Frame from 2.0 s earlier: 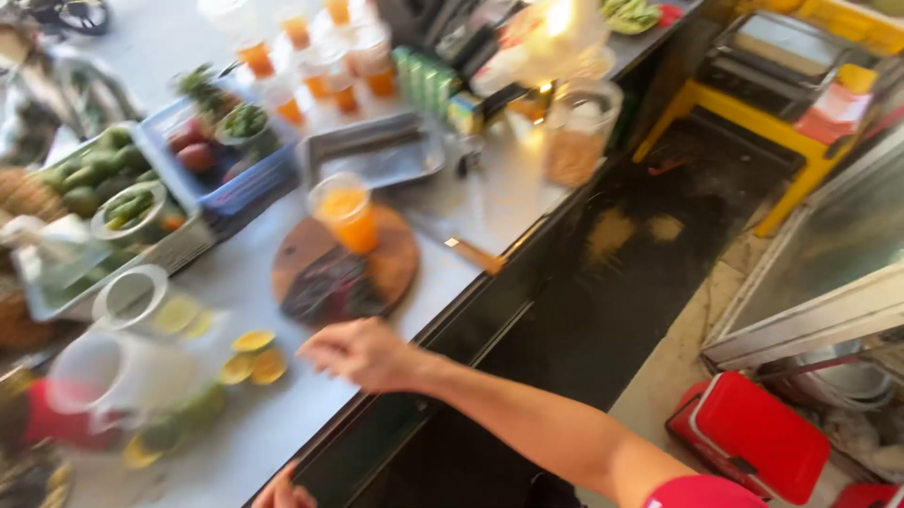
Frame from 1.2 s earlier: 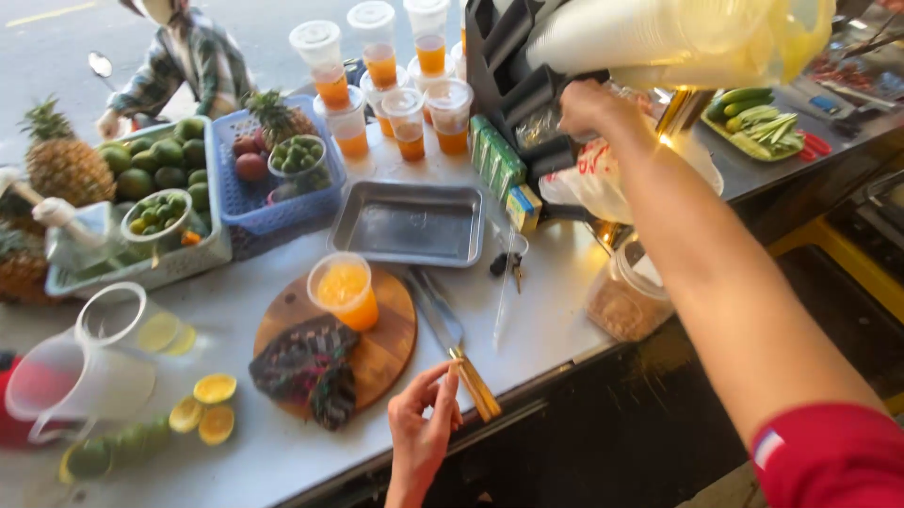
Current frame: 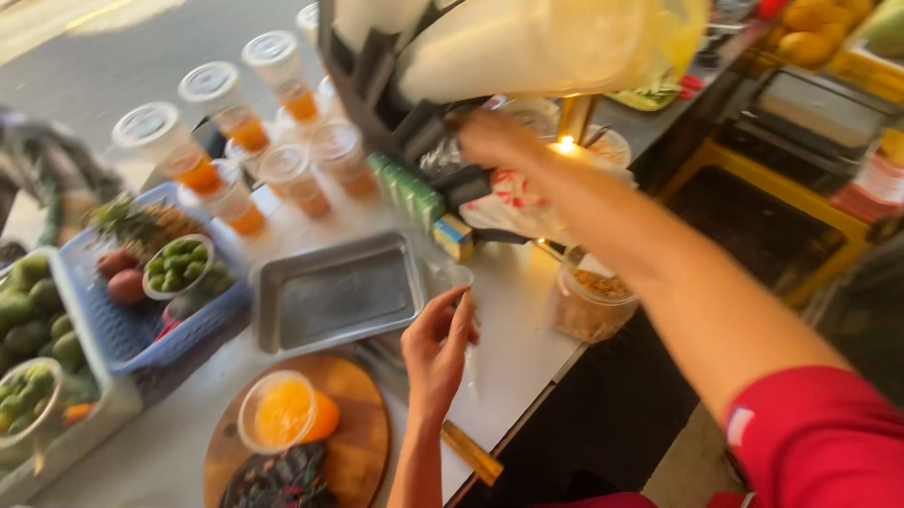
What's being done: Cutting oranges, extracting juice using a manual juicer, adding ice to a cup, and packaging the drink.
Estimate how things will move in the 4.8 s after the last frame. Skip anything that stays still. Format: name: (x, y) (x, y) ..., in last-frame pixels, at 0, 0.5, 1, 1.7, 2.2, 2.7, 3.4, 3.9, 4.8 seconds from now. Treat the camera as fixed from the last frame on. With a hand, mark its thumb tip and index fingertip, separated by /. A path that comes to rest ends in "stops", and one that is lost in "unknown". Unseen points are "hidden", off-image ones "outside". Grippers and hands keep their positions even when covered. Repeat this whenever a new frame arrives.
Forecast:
stack of clear plastic lids: (446, 151) (539, 265) (816, 220) (771, 59) (765, 49) (820, 30) outside outside outside
left hand: (467, 306)/(468, 290) (601, 279)/(481, 219) (836, 205)/(795, 181) (758, 28)/(764, 35) (762, 14)/(749, 27) (853, 7)/(786, 15) outside/(871, 429) outside outside
right hand: (470, 151)/(464, 137) (604, 278)/(604, 253) (833, 270)/(826, 160) outside outside unknown

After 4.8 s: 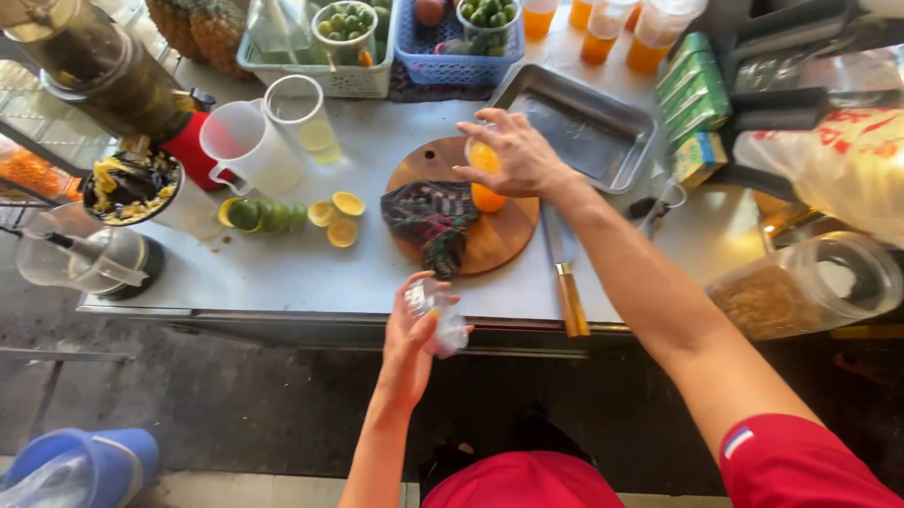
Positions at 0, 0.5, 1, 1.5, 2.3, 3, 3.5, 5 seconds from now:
stack of clear plastic lids: (438, 315) (451, 298) (620, 248) (678, 272) stops
single clear plastic lid: (487, 148) (500, 151) (472, 165) stops
small clear plastic carrier bag: hidden hidden hidden hidden hidden outside (710, 368) (459, 352)
left hand: (435, 316)/(429, 274) (446, 286)/(449, 252) (585, 253)/(567, 242) (604, 251)/(610, 247) (628, 243)/(637, 240) (702, 258)/(713, 252) (679, 336)/(655, 345) (420, 295)/(438, 301)
right hand: (461, 175)/(460, 129) (476, 157)/(468, 132) (631, 275)/(631, 242) outside outside outside (779, 354)/(826, 322) (487, 284)/(481, 241)

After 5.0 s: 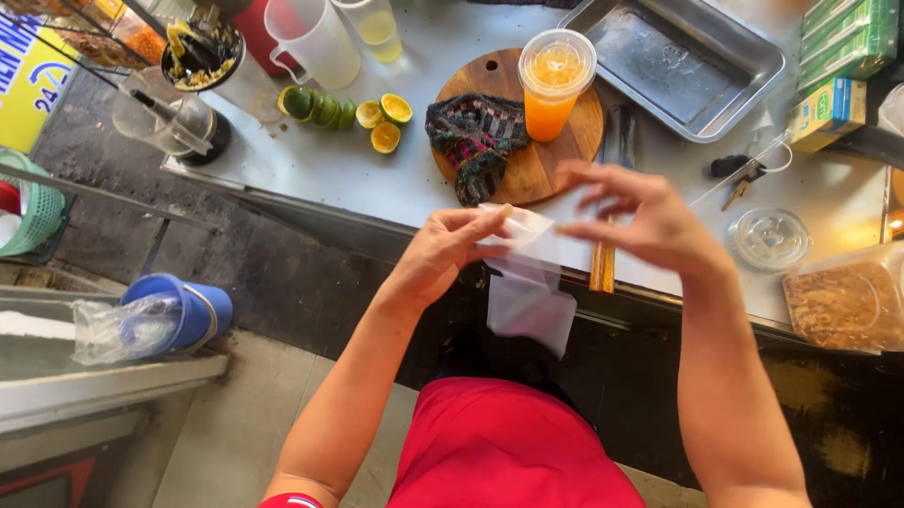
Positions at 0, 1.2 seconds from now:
single clear plastic lid: (557, 63) (603, 151)
plastic cup of orange juice: (552, 89) (604, 166)
small clear plastic carrier bag: (525, 279) (583, 74)
left hand: (494, 214)/(512, 223) (574, 41)/(592, 57)
right hand: (569, 213)/(571, 165) (539, 153)/(580, 88)

